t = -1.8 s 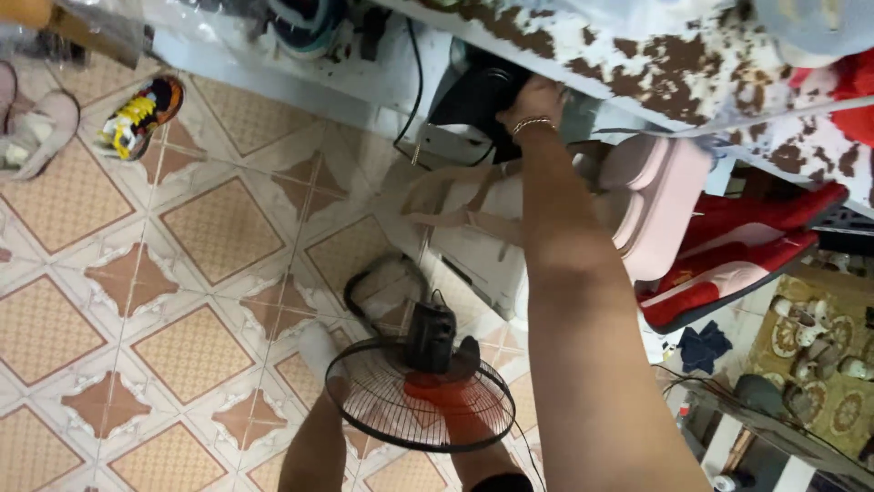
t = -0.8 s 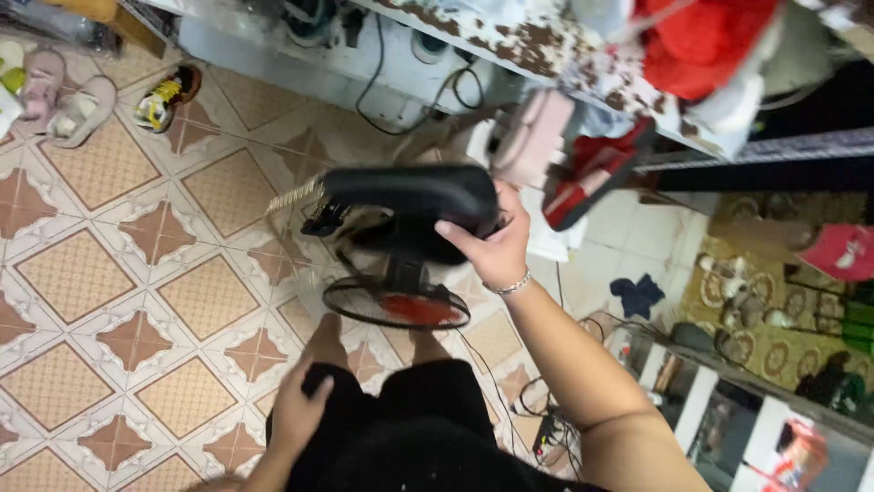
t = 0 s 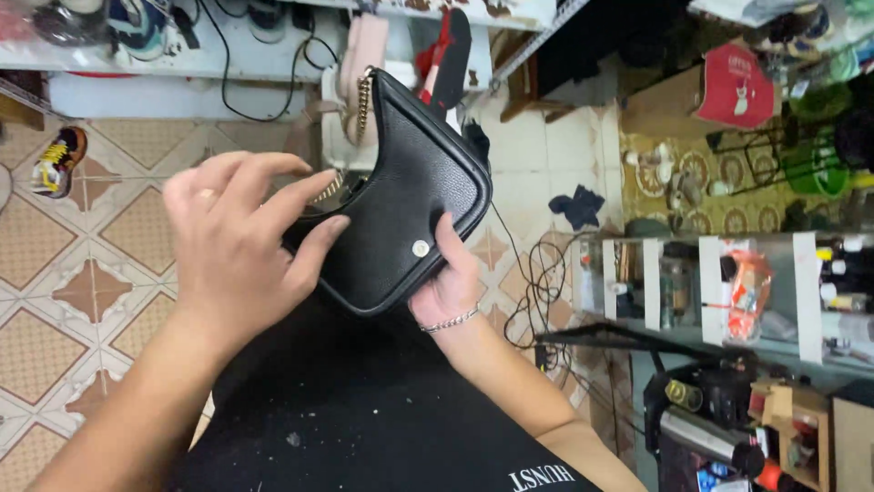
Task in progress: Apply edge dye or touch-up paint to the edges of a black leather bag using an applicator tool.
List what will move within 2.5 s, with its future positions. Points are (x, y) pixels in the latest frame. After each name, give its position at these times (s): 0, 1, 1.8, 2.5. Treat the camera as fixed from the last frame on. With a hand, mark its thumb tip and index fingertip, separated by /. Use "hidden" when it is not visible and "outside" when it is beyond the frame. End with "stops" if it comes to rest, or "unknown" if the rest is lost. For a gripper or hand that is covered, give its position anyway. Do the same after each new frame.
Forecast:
black leather handbag with chain strap: (407, 205) (471, 226) (504, 249) (485, 253)
left hand: (340, 222)/(326, 180) (440, 267)/(452, 189) (508, 233)/(501, 232) (468, 194)/(442, 221)
right hand: (450, 216)/(413, 201) (493, 272)/(454, 231) (523, 290)/(475, 233) (508, 290)/(463, 239)

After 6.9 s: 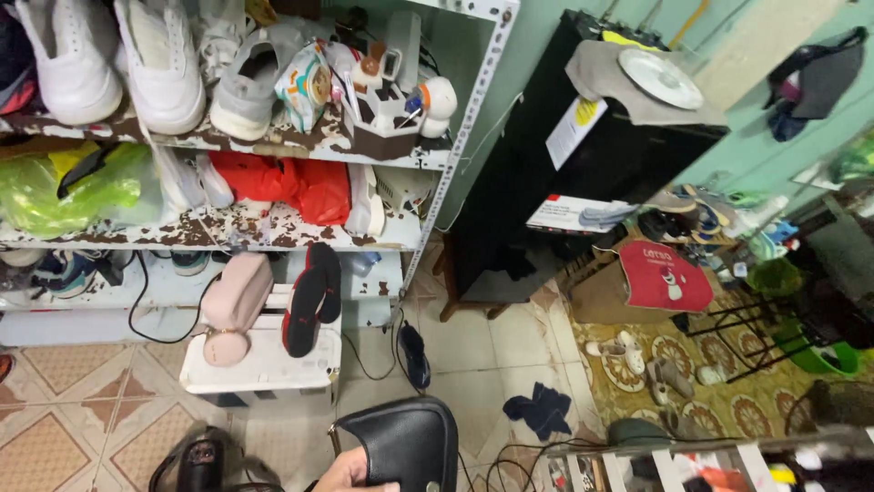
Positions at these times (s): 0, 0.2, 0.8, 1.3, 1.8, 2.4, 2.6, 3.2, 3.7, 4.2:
black leather handbag with chain strap: (403, 446) (410, 387) (300, 413) (325, 405) (292, 408) (276, 445) (284, 427) (285, 419) (298, 376) (317, 323)
small brush with black handle and pale bristles: (391, 68) (391, 68) (391, 68) (393, 111) (392, 123) (363, 120) stops
brown and white toy-shaped item: (369, 66) (369, 66) (369, 66) (369, 66) (369, 66) (395, 100) (386, 108) hidden hidden hidden
black marker pen: hidden hidden hidden hidden hidden (417, 182) (417, 182) (417, 182) (429, 174) (456, 146)
left hand: (401, 475)/(417, 434) (403, 425)/(415, 390) (316, 452)/(282, 426) (342, 437)/(302, 414) (298, 446)/(268, 421) (287, 491)/(259, 473) (296, 472)/(275, 446) (301, 462)/(262, 434) (313, 408)/(279, 392) (334, 349)/(298, 330)
right hand: (670, 453)/(674, 435) (544, 428)/(551, 413) (454, 132)/(452, 118) (396, 95)/(413, 93) (387, 125)/(393, 99) (400, 111)/(404, 104) (397, 102)/(407, 112) (416, 89)/(422, 89) (435, 138)/(440, 116) (459, 119)/(466, 106)

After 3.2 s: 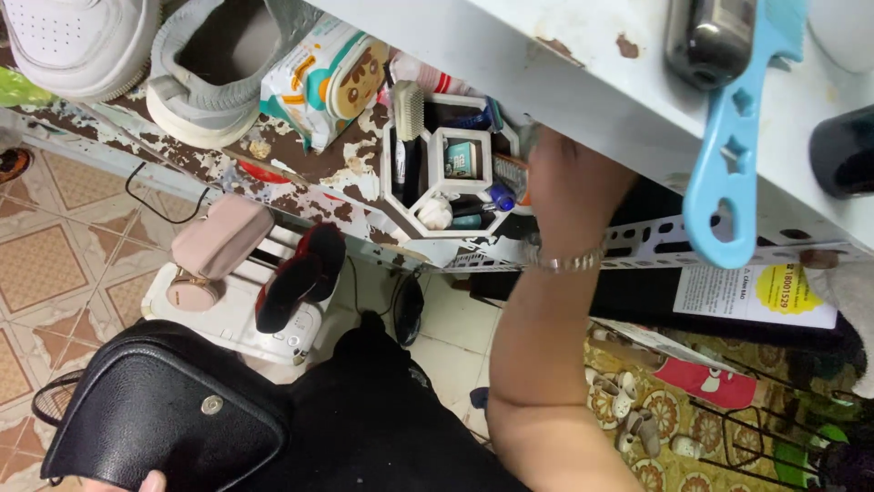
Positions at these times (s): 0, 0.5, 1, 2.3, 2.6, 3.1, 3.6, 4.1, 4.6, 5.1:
black leather handbag with chain strap: (167, 407) (186, 391) (204, 387) (218, 416) (218, 425) (212, 425) (214, 424) (204, 403) (210, 392) (225, 372)
black marker pen: (470, 205) (496, 219) (557, 219) (428, 275) (407, 285) (491, 260) (498, 105) (576, 76) stops
crumpled white tissue: (436, 212) (436, 212) (436, 212) (436, 212) (436, 212) (436, 212) (436, 212) (455, 187) (585, 162) (531, 77)
left hand: (156, 472)/(126, 422) (172, 457)/(152, 402) (195, 454)/(175, 384) (207, 483)/(185, 402) outside/(190, 410) outside/(189, 416) (202, 487)/(187, 412) (195, 474)/(174, 406) (198, 459)/(177, 396) (201, 423)/(182, 404)
right hand: (555, 102)/(567, 102) (520, 232)/(554, 206) (581, 245)/(614, 229) (487, 343)/(542, 321) (467, 351)/(508, 319) (536, 314)/(538, 293) (508, 118)/(535, 89) (449, 197)/(469, 199) (594, 197)/(600, 191) (440, 233)/(482, 197)

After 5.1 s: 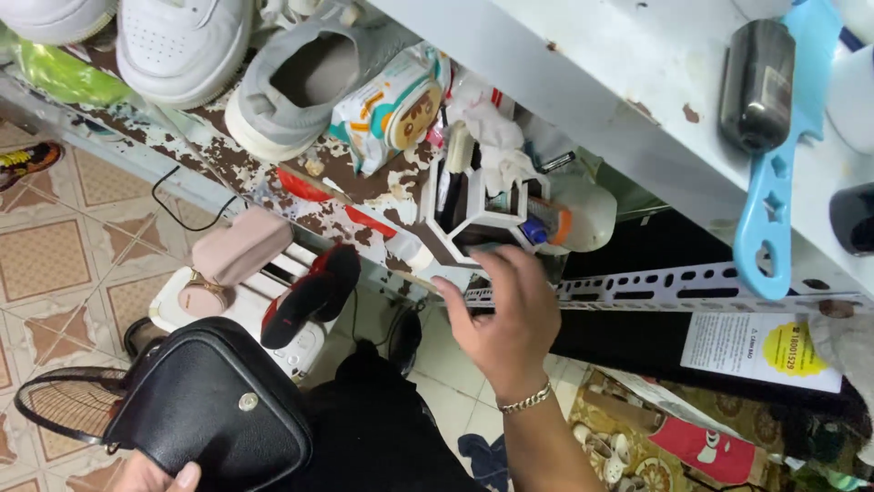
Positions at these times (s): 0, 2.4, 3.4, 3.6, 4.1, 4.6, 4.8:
black leather handbag with chain strap: (212, 403) (292, 299) (339, 347) (347, 355) (499, 428) (473, 459) (458, 463)
dark edge dye tube with white nozzle: hidden hidden outside outside (605, 410) (599, 447) (601, 463)
left hand: (180, 456)/(164, 434) (251, 323)/(270, 296) unknown
right hand: (439, 278)/(480, 249) (594, 300)/(558, 294) outside outside (621, 390)/(610, 352) (594, 449)/(590, 417) (584, 464)/(585, 449)

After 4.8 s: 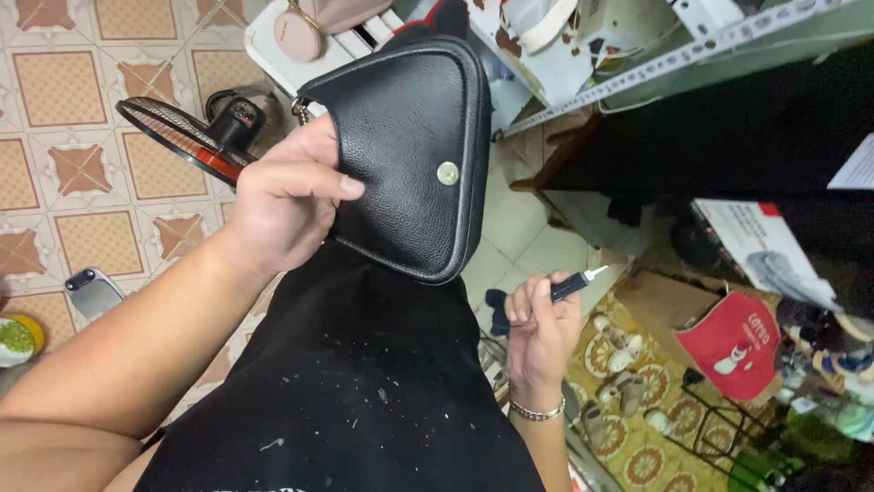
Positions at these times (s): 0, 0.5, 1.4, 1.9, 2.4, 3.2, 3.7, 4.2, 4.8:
black leather handbag with chain strap: (407, 157) (417, 204) (439, 223) (440, 224) (456, 227) (454, 223) (441, 207) (457, 184) (465, 187)
dark edge dye tube with white nozzle: (564, 287) (511, 283) (524, 259) (520, 257) (534, 267) (545, 273) (545, 270) (531, 267) (537, 262)
left hand: (350, 187)/(405, 111) (418, 209)/(429, 173) (438, 268)/(453, 205) (445, 262)/(451, 194) (452, 273)/(459, 202) (442, 245)/(452, 191) (422, 204)/(437, 175) (410, 144)/(446, 148) (450, 202)/(480, 168)
right hand: (546, 282)/(552, 272) (475, 285)/(500, 263) (468, 268)/(512, 244) (465, 261)/(508, 247) (479, 280)/(523, 254) (492, 289)/(534, 261) (501, 285)/(533, 266) (489, 278)/(514, 259) (541, 258)/(528, 248)

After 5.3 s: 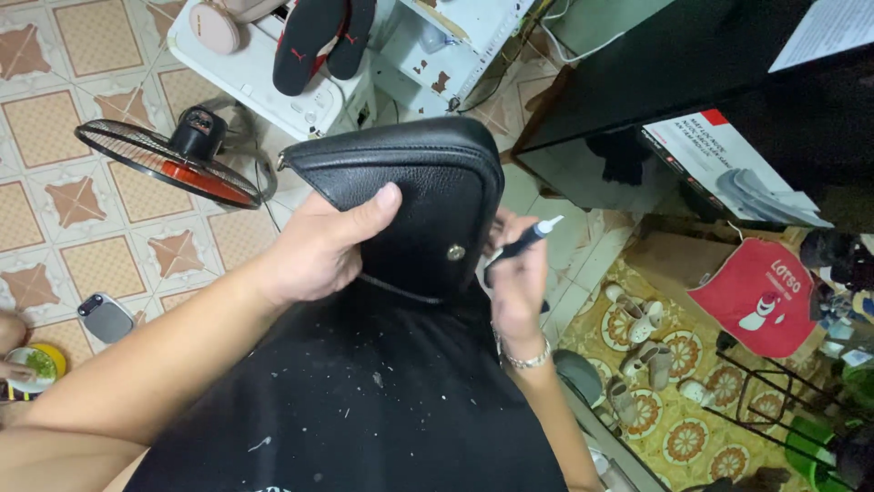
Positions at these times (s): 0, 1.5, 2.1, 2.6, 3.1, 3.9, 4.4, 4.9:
black leather handbag with chain strap: (410, 205) (406, 227) (405, 230) (402, 229) (406, 226) (300, 258) (442, 204) (457, 252)
dark edge dye tube with white nozzle: (518, 245) (630, 196) (615, 199) (620, 187) (623, 213) (446, 270) (574, 251) (503, 266)
left hand: (394, 189)/(427, 169) (414, 255)/(432, 288) (409, 259)/(379, 327) (408, 255)/(432, 269) (413, 254)/(415, 302) (321, 260)/(326, 219) (452, 198)/(433, 155) (511, 250)/(551, 187)
right hand: (478, 257)/(508, 239) (631, 208)/(590, 170) (587, 188)/(581, 166) (573, 205)/(581, 175) (570, 187)/(576, 182) (453, 264)/(437, 251) (574, 279)/(584, 264) (509, 277)/(521, 259)

